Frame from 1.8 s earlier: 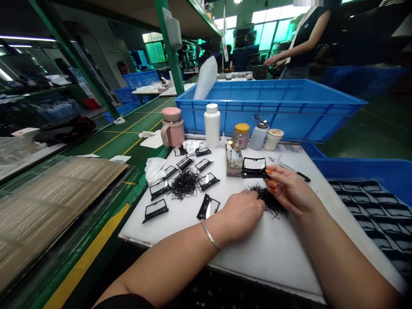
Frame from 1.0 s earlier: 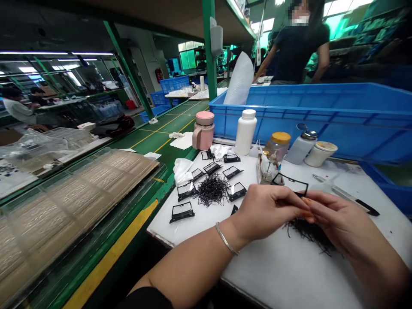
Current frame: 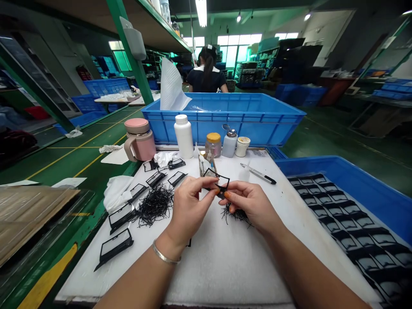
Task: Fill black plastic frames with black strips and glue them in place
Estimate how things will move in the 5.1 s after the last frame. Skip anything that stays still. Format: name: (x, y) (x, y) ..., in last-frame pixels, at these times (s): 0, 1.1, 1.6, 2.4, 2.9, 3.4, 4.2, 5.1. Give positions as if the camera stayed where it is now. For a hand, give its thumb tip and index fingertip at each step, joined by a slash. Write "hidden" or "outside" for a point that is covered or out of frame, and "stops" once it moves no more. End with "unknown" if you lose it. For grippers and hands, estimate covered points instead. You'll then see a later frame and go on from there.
left hand: (216, 190)/(219, 180) (215, 188)/(217, 179) (217, 190)/(218, 182) (215, 187)/(209, 170) (217, 188)/(212, 173) (204, 178)/(195, 161) (152, 221)/(160, 223) (212, 185)/(209, 186)
right hand: (224, 191)/(219, 188) (222, 194)/(219, 190) (222, 192)/(222, 193) (224, 193)/(221, 192) (227, 197)/(225, 195) (228, 189)/(228, 189) stops

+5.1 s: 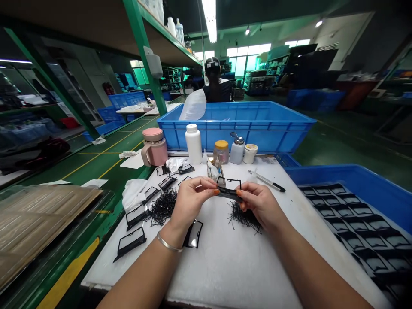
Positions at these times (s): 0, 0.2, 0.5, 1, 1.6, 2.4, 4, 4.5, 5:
left hand: (220, 189)/(216, 190) (221, 192)/(218, 193) (224, 193)/(222, 194) (224, 193)/(221, 194) (225, 194)/(223, 196) (224, 190)/(219, 189) (228, 193)/(223, 191) unknown
right hand: (235, 190)/(236, 193) (235, 191)/(235, 195) (232, 191)/(227, 191) (234, 190)/(226, 194) (229, 195)/(226, 195) (229, 196)/(226, 194) (228, 195)/(229, 197) (237, 189)/(225, 193) (237, 191)/(223, 195)

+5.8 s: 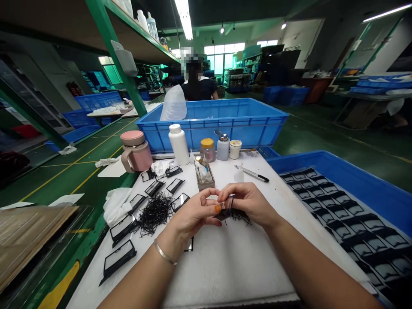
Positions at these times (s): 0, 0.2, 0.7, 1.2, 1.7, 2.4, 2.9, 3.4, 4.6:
black plastic frame: (223, 208) (223, 199) (222, 198) (220, 191) (215, 188) (214, 187) (214, 188) (214, 187) (210, 185)
small white glue bottle: (239, 176) (239, 176) (239, 176) (241, 177) (250, 175) (246, 191) (241, 194) (240, 195) (252, 192)
left hand: (224, 206)/(223, 195) (211, 190)/(217, 188) (221, 205)/(224, 206) (219, 198)/(223, 199) (215, 195)/(220, 195) (214, 195)/(218, 196) (214, 195)/(218, 197) (214, 195)/(218, 197) (210, 192)/(214, 194)
right hand: (223, 201)/(223, 201) (226, 195)/(226, 194) (227, 187)/(225, 186) (235, 177)/(237, 172) (248, 169)/(254, 156) (235, 194)/(239, 187) (232, 198)/(234, 189) (231, 197)/(233, 190) (243, 193)/(243, 187)

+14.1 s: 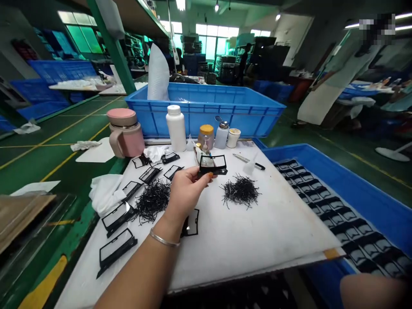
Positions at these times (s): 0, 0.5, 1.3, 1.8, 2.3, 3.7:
black plastic frame: (213, 165) (187, 153) (194, 156) (212, 164) (215, 166) (187, 154)
thin metal rod: hidden hidden (223, 148) (234, 158) (231, 161) (241, 154)
left hand: (214, 174)/(216, 175) (190, 159)/(191, 159) (197, 164)/(199, 164) (213, 172)/(216, 173) (216, 174)/(219, 175) (192, 161)/(194, 161)

